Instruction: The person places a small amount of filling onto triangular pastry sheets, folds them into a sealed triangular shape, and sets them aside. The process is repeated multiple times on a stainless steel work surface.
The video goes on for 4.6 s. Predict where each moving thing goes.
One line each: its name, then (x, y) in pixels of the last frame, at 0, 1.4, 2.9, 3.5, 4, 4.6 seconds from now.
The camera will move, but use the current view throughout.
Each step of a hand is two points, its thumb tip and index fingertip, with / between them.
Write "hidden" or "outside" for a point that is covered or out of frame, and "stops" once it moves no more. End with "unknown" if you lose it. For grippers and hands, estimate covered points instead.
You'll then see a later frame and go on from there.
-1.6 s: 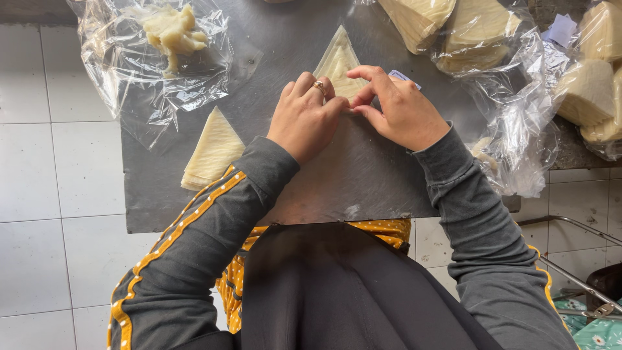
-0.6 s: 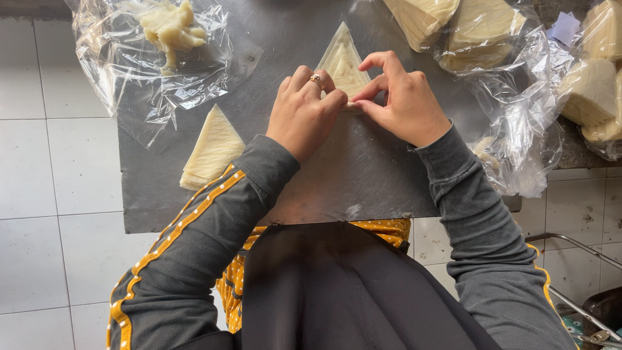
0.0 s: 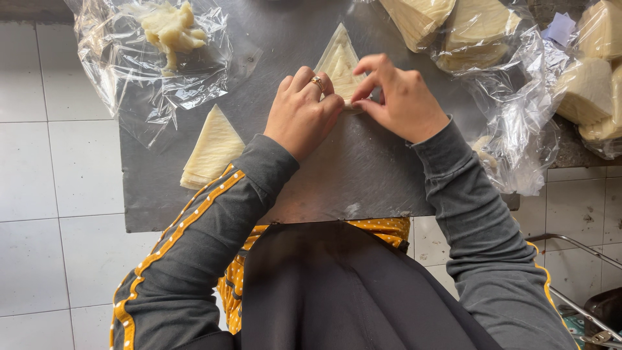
left hand: (336, 106)/(333, 109) (339, 92)/(337, 92) (339, 92)/(335, 91) (340, 87)/(333, 90) (335, 83)/(329, 87) (337, 81)/(330, 85)
right hand: (356, 102)/(363, 66) (350, 101)/(353, 72) (347, 86)/(351, 63) (341, 84)/(349, 58) (345, 73)/(355, 48) (343, 76)/(352, 53)

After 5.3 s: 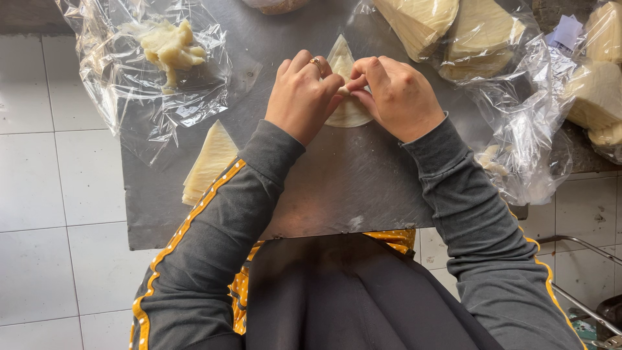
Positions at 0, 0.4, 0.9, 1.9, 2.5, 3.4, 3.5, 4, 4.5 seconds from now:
pastry sheet wrapped around filling: (344, 87) (347, 86) (344, 83) (341, 77) (342, 76) (350, 61) (360, 56) (406, 193) (461, 282)
left hand: (340, 93)/(334, 94) (336, 89)/(331, 94) (332, 87)/(331, 91) (328, 83)/(329, 86) (329, 81)/(330, 81) (333, 85)/(330, 48) (334, 87)/(331, 50) (405, 198)/(411, 181) (428, 288)/(455, 280)
right hand: (344, 89)/(354, 66) (340, 83)/(357, 65) (339, 77)/(349, 61) (346, 78)/(349, 61) (343, 83)/(348, 60) (359, 57)/(379, 32) (368, 53)/(393, 29) (416, 198)/(477, 197) (452, 287)/(533, 277)

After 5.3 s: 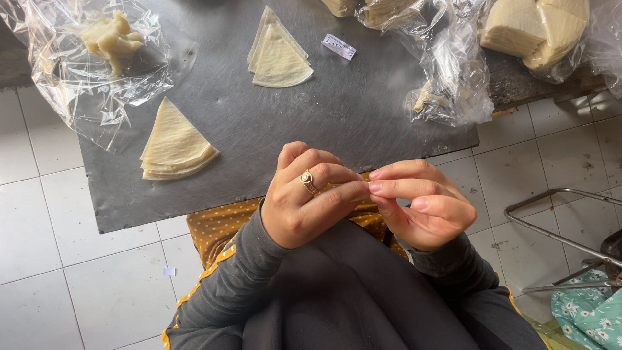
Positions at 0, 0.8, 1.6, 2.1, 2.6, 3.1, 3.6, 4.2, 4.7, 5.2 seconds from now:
pastry sheet wrapped around filling: (369, 187) (376, 185) (512, 93) hidden hidden hidden hidden hidden hidden hidden
left hand: (366, 200)/(367, 183) (377, 195)/(378, 169) outside unknown
right hand: (377, 195)/(420, 188) (386, 189)/(414, 153) (525, 91)/(571, 88) (533, 136)/(597, 140) (354, 124)/(371, 112) (280, 60)/outside (280, 56)/outside (281, 48)/outside (281, 53)/outside (290, 68)/(292, 17)

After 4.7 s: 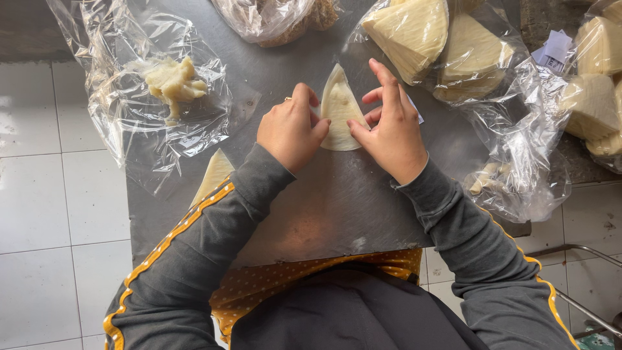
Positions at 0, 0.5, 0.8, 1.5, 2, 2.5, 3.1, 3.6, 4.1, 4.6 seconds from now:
thin stack of triangular pastry sheets: (339, 113) (340, 131) (338, 135) (340, 136) (341, 138) stops
left hand: (325, 119)/(312, 105) (319, 136)/(311, 114) (316, 142)/(307, 117) (317, 163)/(323, 137) (317, 163)/(317, 133) (304, 232)/(296, 203) (172, 169)/(159, 147) (172, 165)/(164, 148) (275, 199)/(261, 185) (349, 208)/(331, 151)
right hand: (349, 120)/(373, 58) (357, 137)/(368, 87) (359, 142)/(361, 99) (365, 125)/(339, 114) (355, 117)/(351, 97) (280, 119)/(251, 107) (199, 131)/(161, 124) (216, 110)/(186, 105) (361, 127)/(330, 121) (364, 126)/(331, 109)

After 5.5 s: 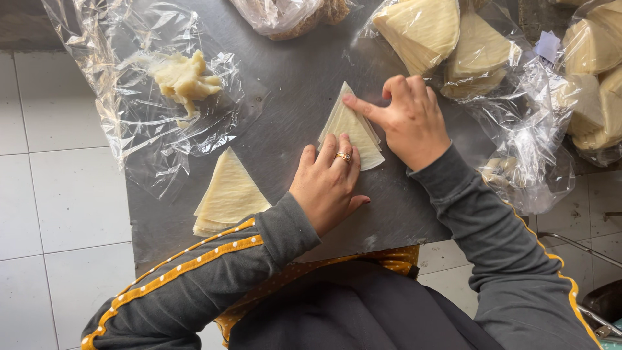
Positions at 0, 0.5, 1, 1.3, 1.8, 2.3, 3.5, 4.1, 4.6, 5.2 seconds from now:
small folded paper label scoop: hidden hidden (426, 115) (419, 130) (427, 118) (356, 32) (361, 63) (372, 160) (373, 155) (376, 152)
small portion of brown filling: hidden hidden hidden hidden hidden hidden (352, 60) (362, 162) (358, 159) (359, 156)
left hand: (363, 200)/(351, 146) (369, 196)/(353, 151) (356, 159)/(343, 152) (354, 165)/(345, 156) (357, 172)/(346, 165) (355, 175)/(345, 168) (331, 150)/(330, 137) (304, 120)/(302, 109) (307, 120)/(306, 112) (308, 121)/(306, 112)
right hand: (386, 107)/(346, 98) (402, 72)/(381, 38) (422, 120)/(427, 96) (384, 47)/(386, 24) (421, 123)/(438, 107) (369, 30)/outside (376, 61)/(405, 24) (383, 156)/(394, 139) (385, 157)/(385, 139) (394, 158)/(385, 134)

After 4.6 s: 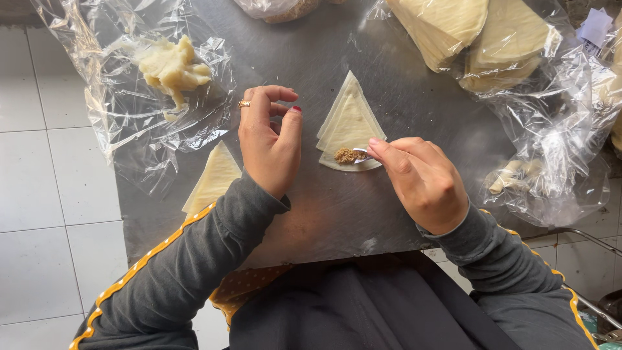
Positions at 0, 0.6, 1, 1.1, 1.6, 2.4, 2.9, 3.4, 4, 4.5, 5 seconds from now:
small folded paper label scoop: (362, 155) (368, 152) (417, 122) stops
left hand: (293, 110)/(291, 100) (294, 110)/(292, 100) (294, 111)/(293, 101) (294, 111)/(293, 102) (297, 110)/(296, 103) (297, 110)/(297, 105) (295, 110)/(297, 107) (296, 111)/(297, 107) (296, 110)/(297, 106) (307, 114)/(302, 110) (333, 169)/(308, 168)
right hand: (377, 155)/(375, 137) (388, 157)/(376, 132) (420, 123)/(442, 84) (396, 134)/(414, 95) (334, 162)/(325, 132) (344, 165)/(350, 114) (353, 161)/(357, 114) (364, 157)/(368, 112) (352, 164)/(351, 120) (352, 158)/(355, 118) (382, 168)/(400, 131)

